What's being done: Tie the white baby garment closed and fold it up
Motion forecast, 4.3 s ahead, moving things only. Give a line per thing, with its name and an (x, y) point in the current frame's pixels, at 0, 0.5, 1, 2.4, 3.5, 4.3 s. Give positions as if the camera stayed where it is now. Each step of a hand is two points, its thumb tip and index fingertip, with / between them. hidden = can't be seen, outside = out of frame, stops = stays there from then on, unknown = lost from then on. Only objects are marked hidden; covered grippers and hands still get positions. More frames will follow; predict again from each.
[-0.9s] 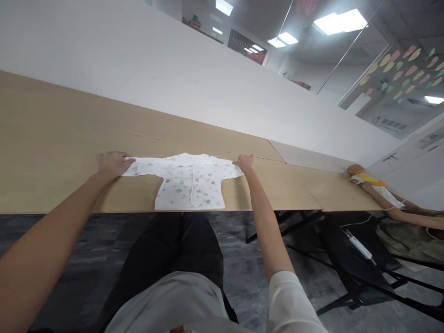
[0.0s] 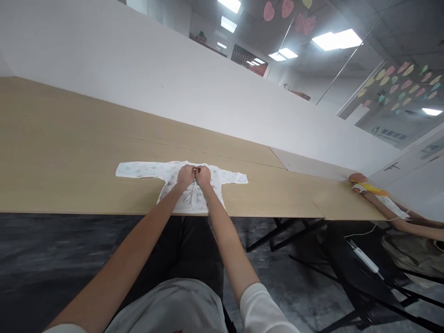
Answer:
left hand: (193, 170)/(197, 169) (192, 171)/(196, 165) (194, 172)/(198, 167) (193, 177)/(193, 180) (196, 178)/(196, 177) (193, 189)/(192, 191)
right hand: (198, 170)/(194, 170) (200, 172)/(196, 169) (199, 171)/(196, 168) (199, 180)/(193, 176) (196, 176)/(195, 172) (197, 191)/(192, 189)

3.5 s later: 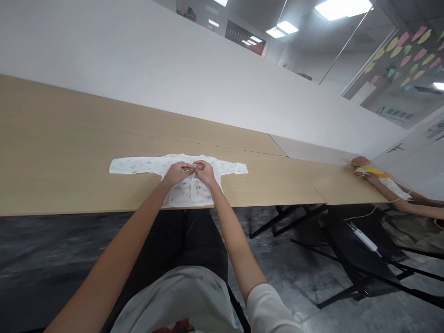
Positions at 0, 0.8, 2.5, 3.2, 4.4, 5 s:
left hand: (195, 171)/(194, 170) (192, 182)/(191, 183) (189, 167)/(190, 169) (192, 164)/(192, 162) stops
right hand: (194, 168)/(193, 164) (196, 184)/(191, 182) (201, 171)/(201, 170) (195, 163)/(194, 164) stops

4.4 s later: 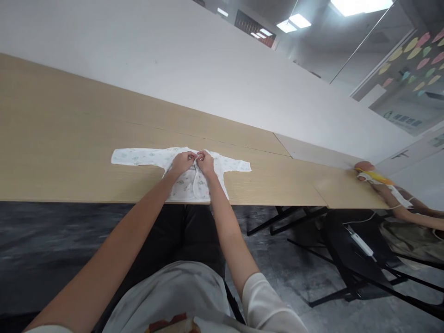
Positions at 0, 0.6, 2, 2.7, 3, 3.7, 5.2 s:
left hand: (193, 158)/(196, 157) (193, 157)/(196, 157) (188, 163)/(192, 166) (197, 167)/(198, 168) (197, 167)/(198, 167) (196, 165)/(196, 165) (194, 167)/(194, 163)
right hand: (200, 160)/(196, 154) (199, 159)/(197, 156) (191, 164)/(194, 161) (201, 167)/(200, 159) (202, 167)/(200, 158) (199, 166)/(197, 160) (196, 168)/(195, 163)

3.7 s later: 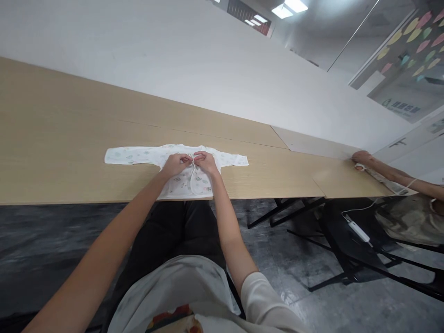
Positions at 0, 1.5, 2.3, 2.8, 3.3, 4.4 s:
left hand: (192, 161)/(193, 162) (190, 163)/(190, 160) (187, 164)/(192, 161) (188, 163)/(194, 161) (185, 170)/(190, 173) (192, 174)/(193, 173)
right hand: (195, 162)/(193, 156) (193, 165)/(191, 160) (198, 163)/(193, 158) (195, 163)/(193, 162) (195, 168)/(193, 169) (200, 174)/(195, 169)

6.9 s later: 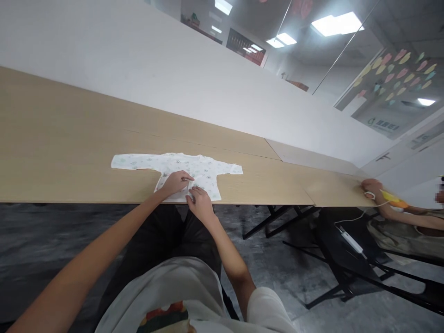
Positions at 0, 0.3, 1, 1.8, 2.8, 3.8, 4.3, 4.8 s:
white patterned baby garment: (188, 175) (188, 175) (188, 175) (190, 177) (185, 164) (188, 178) (184, 174) (184, 173)
left hand: (187, 182)/(194, 181) (186, 181)/(193, 181) (191, 180)/(196, 176) (191, 171)/(191, 164) unknown
right hand: (187, 196)/(185, 192) (188, 196)/(185, 193) (187, 198)/(187, 200) (191, 190)/(190, 193) (222, 148)/(226, 151) (237, 184)/(234, 183) (247, 180)/(246, 177) (244, 178)/(243, 177)

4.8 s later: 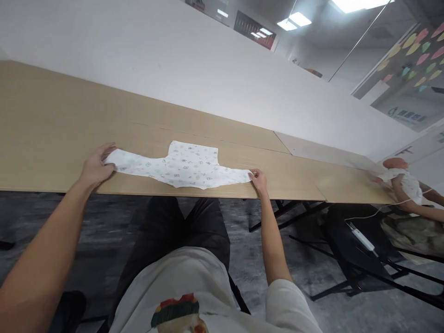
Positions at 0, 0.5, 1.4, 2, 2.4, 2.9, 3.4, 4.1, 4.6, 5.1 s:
left hand: (117, 164)/(114, 144) (120, 161)/(115, 149) (118, 160)/(119, 154) (121, 159)/(120, 151) (182, 160)/(181, 149) (164, 178)/(165, 174) (163, 182)/(165, 178) (161, 181)/(169, 179) (162, 186)/(168, 186) (167, 152)/(169, 152)
right hand: (252, 172)/(251, 171) (241, 160)/(240, 159) (185, 167)/(180, 162) (169, 173)/(173, 176) (182, 147)/(175, 153) (199, 169)/(198, 161) (205, 170)/(203, 160) (221, 178)/(211, 178) (222, 183)/(214, 181) (219, 157)/(216, 157)

